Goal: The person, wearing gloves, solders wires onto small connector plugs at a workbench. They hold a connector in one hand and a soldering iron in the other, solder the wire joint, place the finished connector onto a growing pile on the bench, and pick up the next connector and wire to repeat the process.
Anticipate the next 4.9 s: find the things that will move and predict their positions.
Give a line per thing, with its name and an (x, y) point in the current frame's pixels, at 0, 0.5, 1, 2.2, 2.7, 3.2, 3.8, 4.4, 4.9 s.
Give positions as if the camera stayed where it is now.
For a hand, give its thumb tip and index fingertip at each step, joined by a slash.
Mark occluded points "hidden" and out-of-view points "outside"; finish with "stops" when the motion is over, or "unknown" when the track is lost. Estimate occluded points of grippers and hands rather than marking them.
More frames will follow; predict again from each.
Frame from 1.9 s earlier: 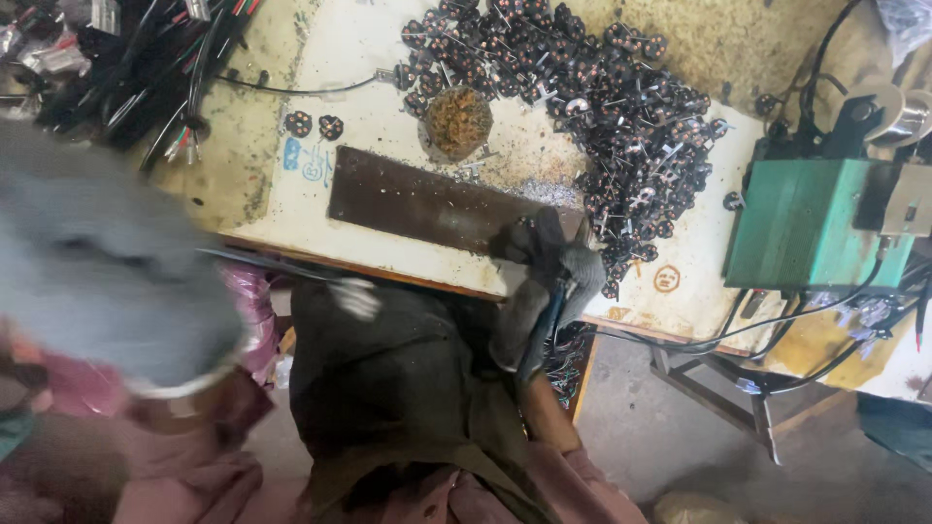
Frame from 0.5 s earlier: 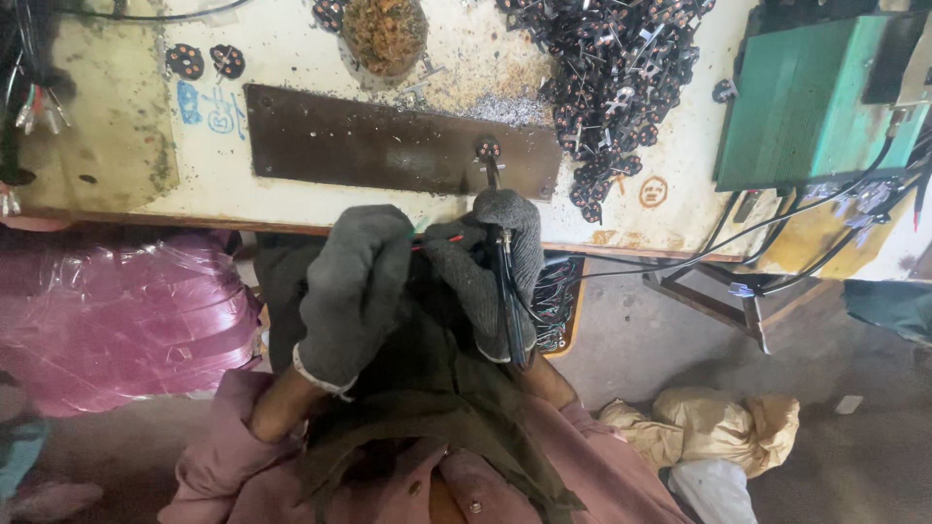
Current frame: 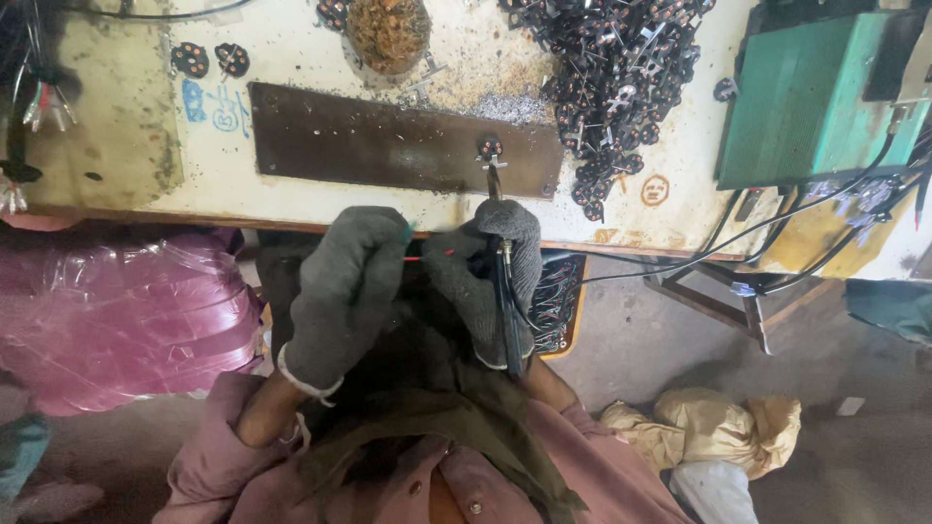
soldering iron with blue-black handle: (502, 269) (517, 263) (538, 245) (521, 205) (492, 210) (511, 251) (498, 251) (506, 244) (497, 246)
black cable with red and green wires: (414, 253) (421, 246) (440, 233) (345, 56) (390, 179) (415, 182) (421, 195) hidden hidden
small round black connector: (489, 148) (489, 148) (489, 148) (479, 158) (444, 163) stops
left hand: (393, 255)/(397, 235) (409, 257)/(408, 244) (432, 242)/(431, 240) (377, 48)/(364, 52) (415, 175)/(411, 164) (433, 183)/(428, 168) (437, 178)/(439, 166) (439, 180)/(436, 172) (438, 182)/(434, 177)
right hand: (427, 264)/(444, 244) (460, 243)/(484, 209) (475, 226)/(520, 197) (480, 176)/(505, 139) (438, 183)/(469, 150) (485, 231)/(493, 213) (465, 228)/(479, 216) stops

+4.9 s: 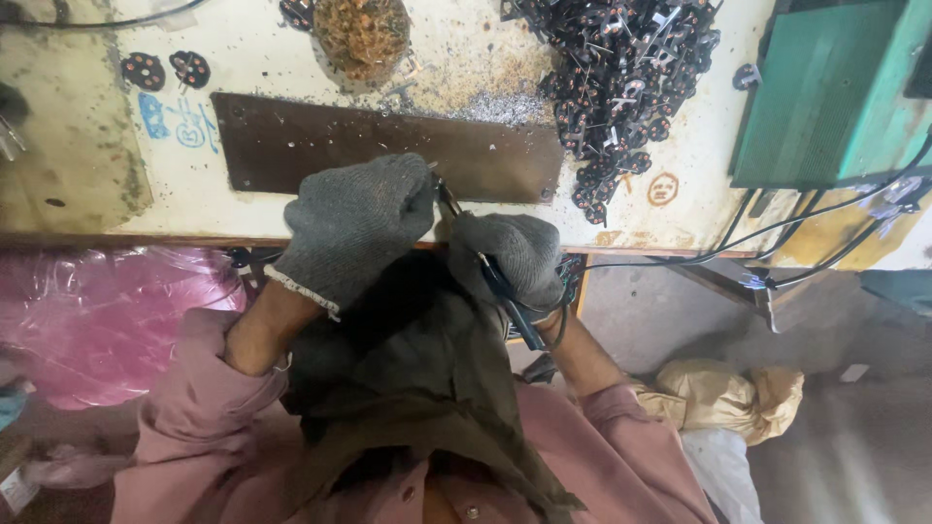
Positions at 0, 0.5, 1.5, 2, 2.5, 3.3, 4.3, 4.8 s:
soldering iron with blue-black handle: (488, 265) (485, 268) (508, 200) (492, 256) (500, 260) (497, 241) (515, 234) (524, 222)
black cable with red and green wires: hidden hidden hidden (414, 186) (414, 207) (417, 197) (426, 185) (306, 37)
small round black connector: (435, 178) (437, 174) (428, 168) (423, 165) (418, 170) (423, 178) (427, 161) (431, 176)
left hand: (423, 198)/(418, 193) (424, 197)/(416, 192) (435, 184)/(421, 171) (415, 200)/(405, 183) (401, 227)/(407, 209) (418, 223)/(414, 207) (421, 191)/(418, 187) (327, 10)/(310, 12)
right hand: (457, 240)/(466, 233) (461, 247)/(466, 227) (466, 185)/(502, 155) (432, 223)/(460, 203) (440, 223)/(460, 218) (431, 215)/(461, 185) (452, 201)/(485, 182) (480, 182)/(494, 168)

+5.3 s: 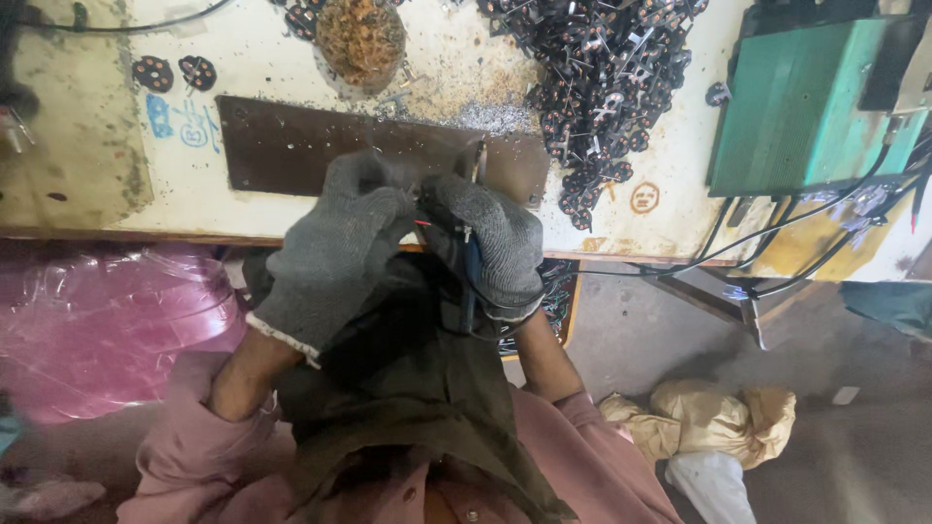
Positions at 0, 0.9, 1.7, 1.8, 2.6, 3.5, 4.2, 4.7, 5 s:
soldering iron with blue-black handle: (470, 240) (473, 232) (488, 264) (484, 267) (484, 266) (483, 258) (536, 282) (497, 137) (494, 204)
black cable with red and green wires: (414, 220) hidden (418, 196) (419, 194) (415, 196) (416, 191) (357, 171) (352, 168) (349, 166)
left hand: (400, 241)/(399, 219) (408, 202)/(407, 189) (415, 203)/(405, 193) (414, 202)/(404, 193) (416, 207)/(415, 193) (414, 204)/(412, 191) (362, 182)/(356, 174) (353, 164)/(331, 155) (364, 169)/(340, 155)
right hand: (436, 227)/(448, 193) (433, 215)/(447, 178) (458, 258)/(465, 235) (454, 256)/(463, 236) (449, 248)/(459, 235) (454, 240)/(460, 228) (510, 230)/(504, 213) (453, 63)/outside (447, 166)/(461, 117)

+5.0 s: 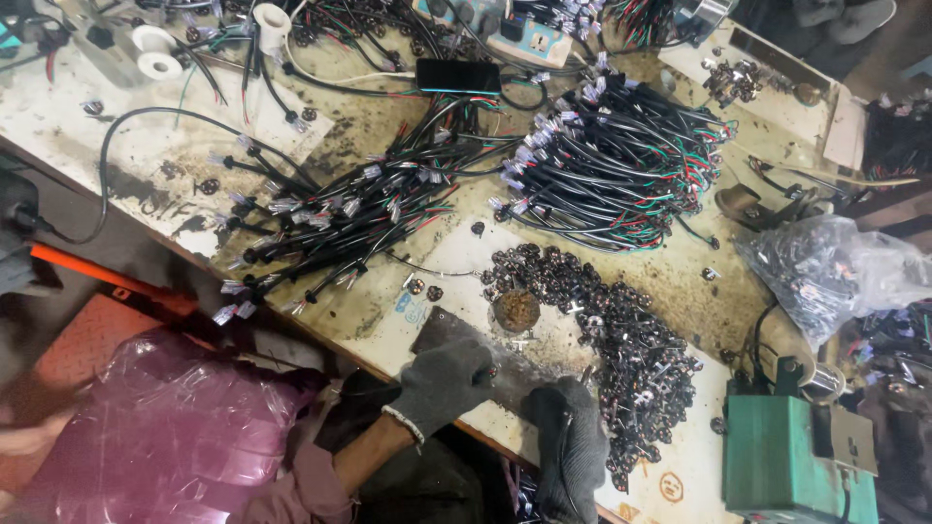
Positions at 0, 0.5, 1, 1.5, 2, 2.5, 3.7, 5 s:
soldering iron with blue-black handle: (568, 434) (557, 433) (561, 448) (584, 471) (578, 454) (581, 435) (540, 453) (548, 479)
black cable with red and green wires: (485, 378) (484, 374) (498, 393) (512, 411) (488, 405) hidden hidden hidden
left hand: (495, 382)/(487, 368) (490, 376)/(486, 364) (486, 385)/(483, 377) (511, 424)/(514, 407) (476, 404)/(477, 390) (461, 266)/(464, 247) (500, 443)/(495, 432) (481, 456)/(480, 447)
right hand: (545, 398)/(562, 374) (534, 399)/(552, 381) (553, 406)/(563, 387) (578, 421)/(583, 418) (560, 408)/(571, 419) (568, 384)/(576, 376) (543, 407)/(552, 386) (506, 449)/(526, 430)

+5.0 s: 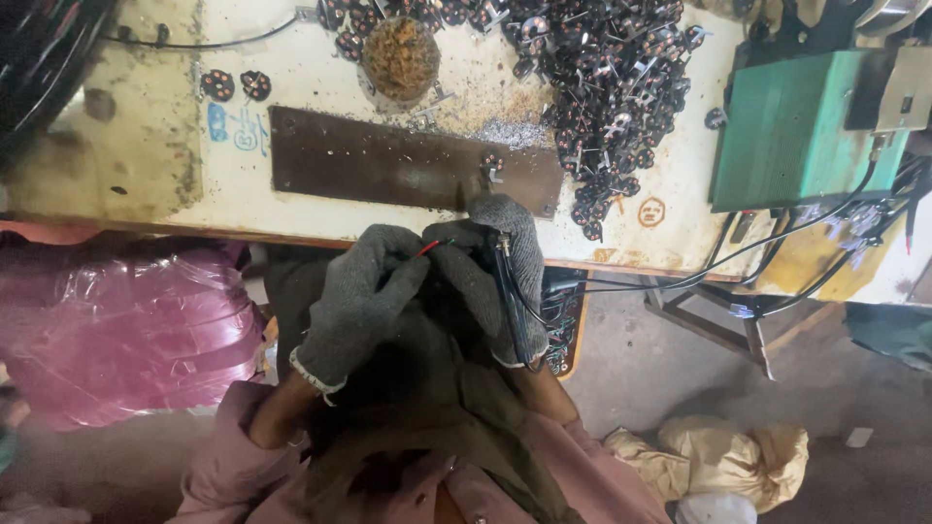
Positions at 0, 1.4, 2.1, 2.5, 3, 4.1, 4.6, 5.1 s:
soldering iron with blue-black handle: (502, 269) (505, 283) (476, 300) (508, 273) (521, 226) (516, 274) (504, 265) (507, 265)
small round black connector: (492, 167) (492, 167) (492, 167) (492, 167) (482, 169) (455, 185) stops
black cable with red and green wires: (425, 249) (420, 256) (412, 261) (431, 262) (365, 88) (438, 195) hidden hidden
left hand: (419, 266)/(416, 254) (393, 258)/(398, 240) (402, 278)/(402, 266) (414, 279)/(419, 276) (389, 74)/(379, 67) (441, 200)/(437, 191) (452, 202)/(446, 191) (450, 195)/(444, 195)
right hand: (442, 255)/(462, 222) (428, 265)/(432, 253) (421, 288)/(445, 241) (434, 274)/(444, 272) (479, 186)/(510, 153) (485, 263)/(491, 233) (475, 251)/(485, 235) (480, 248)/(488, 232)

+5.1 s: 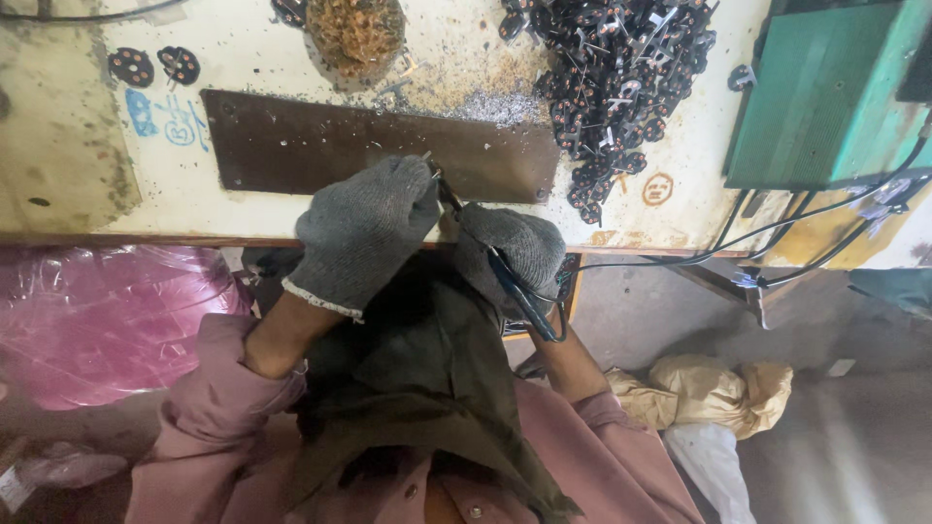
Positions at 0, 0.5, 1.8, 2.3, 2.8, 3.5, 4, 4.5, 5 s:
soldering iron with blue-black handle: (495, 258) (482, 271) (493, 253) (611, 319) (575, 280) (478, 207) (478, 253) (497, 257) (516, 240)
small round black connector: (434, 170) (436, 168) (434, 167) (410, 185) (439, 180) (423, 183) (412, 185) (390, 162) (385, 155)
left hand: (428, 185)/(421, 186) (430, 194)/(424, 181) (427, 193)/(418, 189) (405, 206)/(399, 194) (430, 198)/(424, 190) (438, 187)/(415, 177) (400, 210)/(396, 205) (413, 218)/(410, 195) (413, 209)/(410, 192)
right hand: (465, 238)/(473, 222) (449, 251)/(453, 227) (463, 245)/(472, 224) (572, 269)/(568, 250) (574, 231)/(546, 225) (484, 153)/(467, 145) (425, 241)/(445, 204) (440, 211)/(480, 202) (438, 204)/(442, 175)

